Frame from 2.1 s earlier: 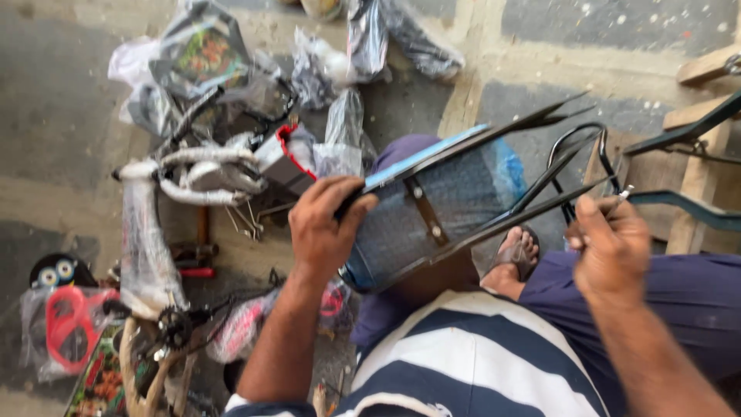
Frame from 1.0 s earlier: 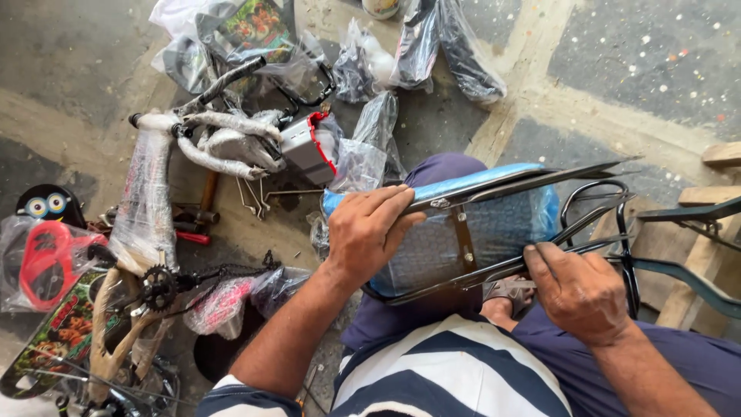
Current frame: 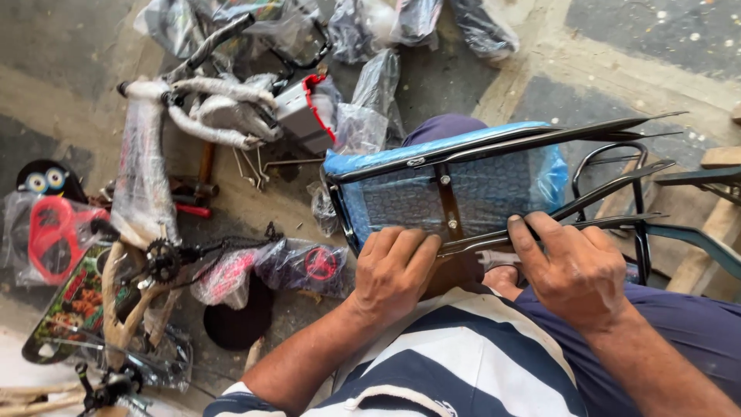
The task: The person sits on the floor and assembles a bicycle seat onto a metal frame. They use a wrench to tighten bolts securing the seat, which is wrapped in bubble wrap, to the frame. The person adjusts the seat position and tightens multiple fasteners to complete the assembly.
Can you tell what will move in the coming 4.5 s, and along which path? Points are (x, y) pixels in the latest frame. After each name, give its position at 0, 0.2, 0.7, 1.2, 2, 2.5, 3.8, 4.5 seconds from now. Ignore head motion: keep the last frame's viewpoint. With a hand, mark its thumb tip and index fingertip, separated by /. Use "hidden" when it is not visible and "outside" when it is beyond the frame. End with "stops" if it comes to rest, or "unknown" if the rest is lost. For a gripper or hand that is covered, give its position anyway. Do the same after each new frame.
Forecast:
black metal carrier frame with blue wrapped seat: (447, 195) (449, 197) (453, 197) (458, 196) (466, 197) (469, 198) (477, 209) (475, 207)
small silver wrench: (507, 258) (504, 264) (500, 262) (505, 259) (506, 237) (498, 237) (498, 245) (547, 274)
left hand: (438, 256)/(436, 235) (449, 252)/(423, 209) (433, 252)/(420, 157) (428, 252)/(415, 155) (450, 263)/(428, 166) (467, 267)/(441, 169) (472, 270)/(458, 173) (449, 265)/(445, 162)
right hand: (504, 253)/(518, 218) (503, 257)/(517, 223) (490, 261)/(518, 220) (489, 271)/(527, 216) (508, 248)/(510, 238) (518, 241)/(518, 240) (494, 273)/(506, 250) (540, 255)/(548, 229)

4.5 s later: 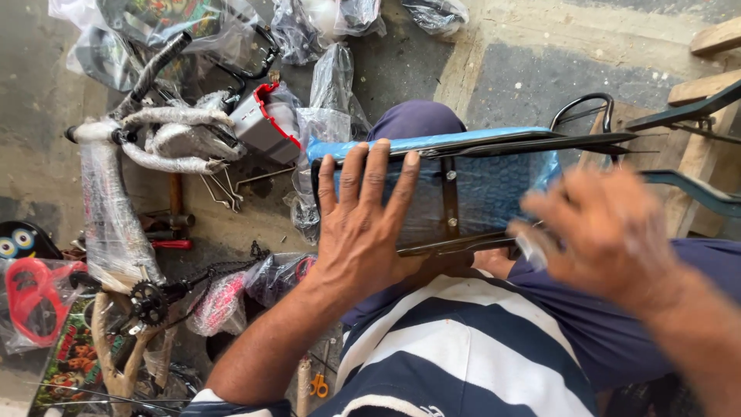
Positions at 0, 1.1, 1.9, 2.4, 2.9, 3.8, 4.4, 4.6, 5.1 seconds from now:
black metal carrier frame with blue wrapped seat: (448, 195) (432, 198) (435, 194) (436, 209) (437, 200) (439, 204) (443, 211) (443, 207) (449, 212)
small silver wrench: (533, 249) (519, 254) (529, 252) (534, 168) (529, 156) (527, 165) (534, 169) (540, 192) (513, 183)
left hand: (433, 257)/(409, 154) (404, 263)/(385, 170) (387, 184)/(372, 150) (375, 190)/(353, 156) (378, 180)/(353, 151) (369, 185)/(346, 160) (384, 197)/(361, 159) (390, 190)/(371, 156) (420, 190)/(397, 156)
right hand: (522, 232)/(528, 203) (524, 228)/(521, 207) (535, 227)/(526, 207) (521, 160)/(521, 119) (527, 139)/(512, 124) (526, 148)/(514, 129) (523, 169)/(531, 136) (520, 208)/(540, 189) (482, 249)/(484, 216)

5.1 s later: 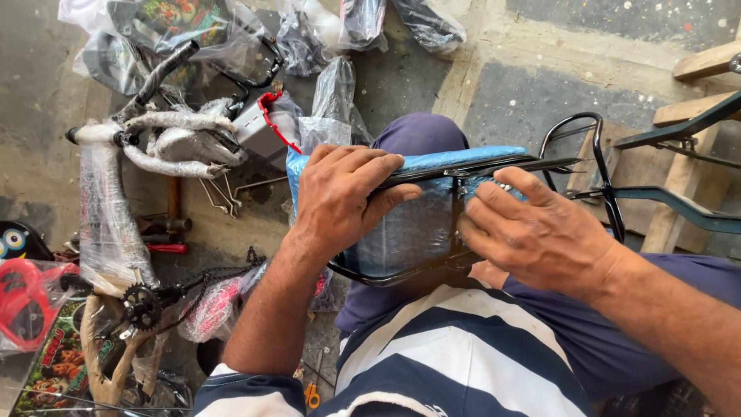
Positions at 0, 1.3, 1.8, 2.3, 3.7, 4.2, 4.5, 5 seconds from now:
black metal carrier frame with blue wrapped seat: (446, 215) (449, 231) (447, 226) (451, 233) stops
small silver wrench: (506, 189) (494, 243) (483, 248) (507, 221) (492, 243) (499, 218) (497, 235) (497, 222)
left hand: (418, 195)/(396, 163) (425, 212)/(406, 178) (437, 210)/(417, 174) (437, 212)/(420, 178) (440, 219)/(418, 191) (441, 221)/(421, 193) stops
right hand: (477, 252)/(479, 220) (511, 253)/(502, 238) (482, 259)/(492, 250) (517, 223)/(517, 213) (503, 231)/(502, 242) (514, 221)/(520, 222) (503, 237)/(515, 247) (515, 223)/(522, 222)

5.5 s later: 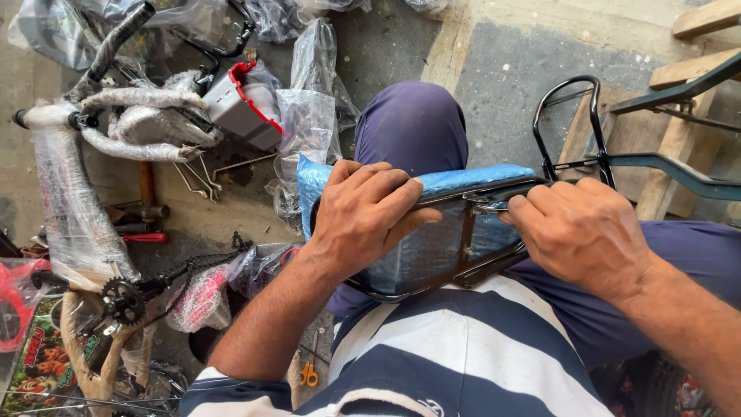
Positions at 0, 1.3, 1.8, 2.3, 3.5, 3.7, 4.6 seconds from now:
black metal carrier frame with blue wrapped seat: (454, 229) (500, 232) (583, 274) (515, 273) (443, 242) stops
small silver wrench: (502, 207) (539, 207) (620, 236) (545, 215) (484, 211) (476, 216) (477, 258)
left hand: (440, 221)/(418, 188) (458, 210)/(438, 171) (558, 238)/(540, 182) (513, 245)/(487, 217) (420, 223)/(399, 192) (419, 215)/(394, 188) (426, 220)/(404, 192)
right hand: (508, 219)/(528, 219) (528, 212)/(572, 213) (607, 250)/(662, 267) (543, 230)/(560, 228) (497, 210)/(512, 214) (487, 222)/(483, 236) (483, 259)/(503, 259)

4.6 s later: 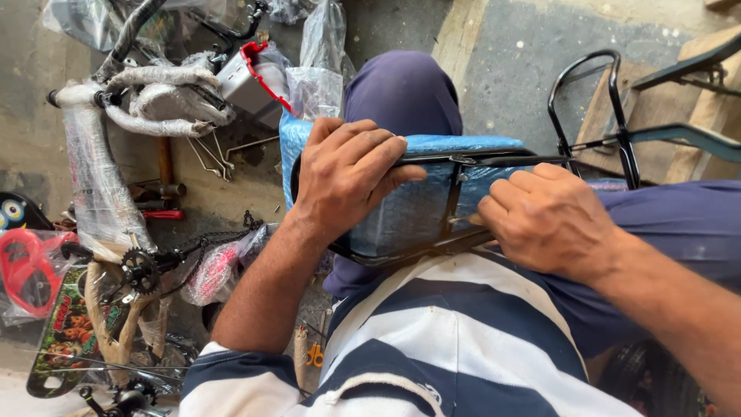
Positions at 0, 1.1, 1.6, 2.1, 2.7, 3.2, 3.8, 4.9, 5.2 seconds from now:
black metal carrier frame with blue wrapped seat: (440, 197) hidden (569, 299) (526, 352) hidden hidden hidden hidden hidden
small silver wrench: (476, 219) hidden (605, 377) (554, 408) hidden hidden hidden hidden hidden
pink and black seat pad in bubble wrap: (608, 186) (608, 186) (608, 186) (608, 186) (608, 186) (583, 107) outside (534, 87) (516, 104)
left hand: (423, 175)/(401, 146) outside (451, 113)/(449, 92) (449, 139)/(442, 120) (449, 179)/(436, 159) (553, 157)/(549, 114) outside (507, 98)/outside (516, 102)/outside

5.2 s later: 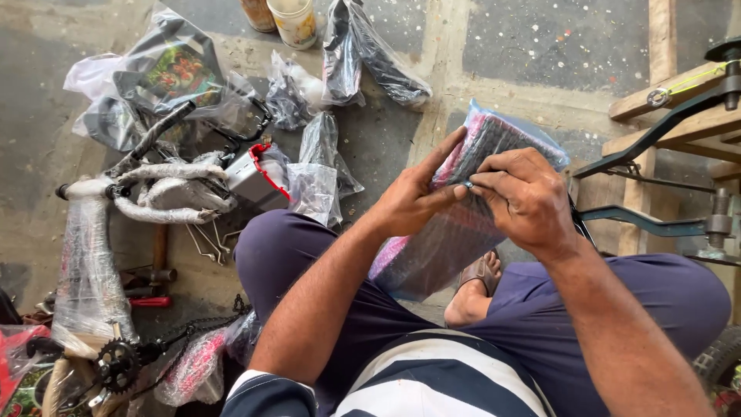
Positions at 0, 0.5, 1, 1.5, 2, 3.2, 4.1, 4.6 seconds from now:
pink and black seat pad in bubble wrap: (465, 195) (475, 185) (467, 188) (464, 192) (457, 183) (531, 136) (501, 116) (507, 121)
left hand: (466, 193)/(461, 127) (451, 177)/(450, 122) (471, 186)/(457, 155) (469, 198)/(462, 163) (445, 157)/(439, 133) (473, 207)/(461, 176) (473, 199)/(448, 163) (472, 202)/(451, 164)
right hand: (475, 187)/(475, 176) (496, 184)/(519, 161) (493, 190)/(513, 170) (511, 186)/(520, 183) (485, 206)/(514, 154) (485, 196)/(488, 188) (503, 199)/(514, 190) (503, 203)/(505, 193)

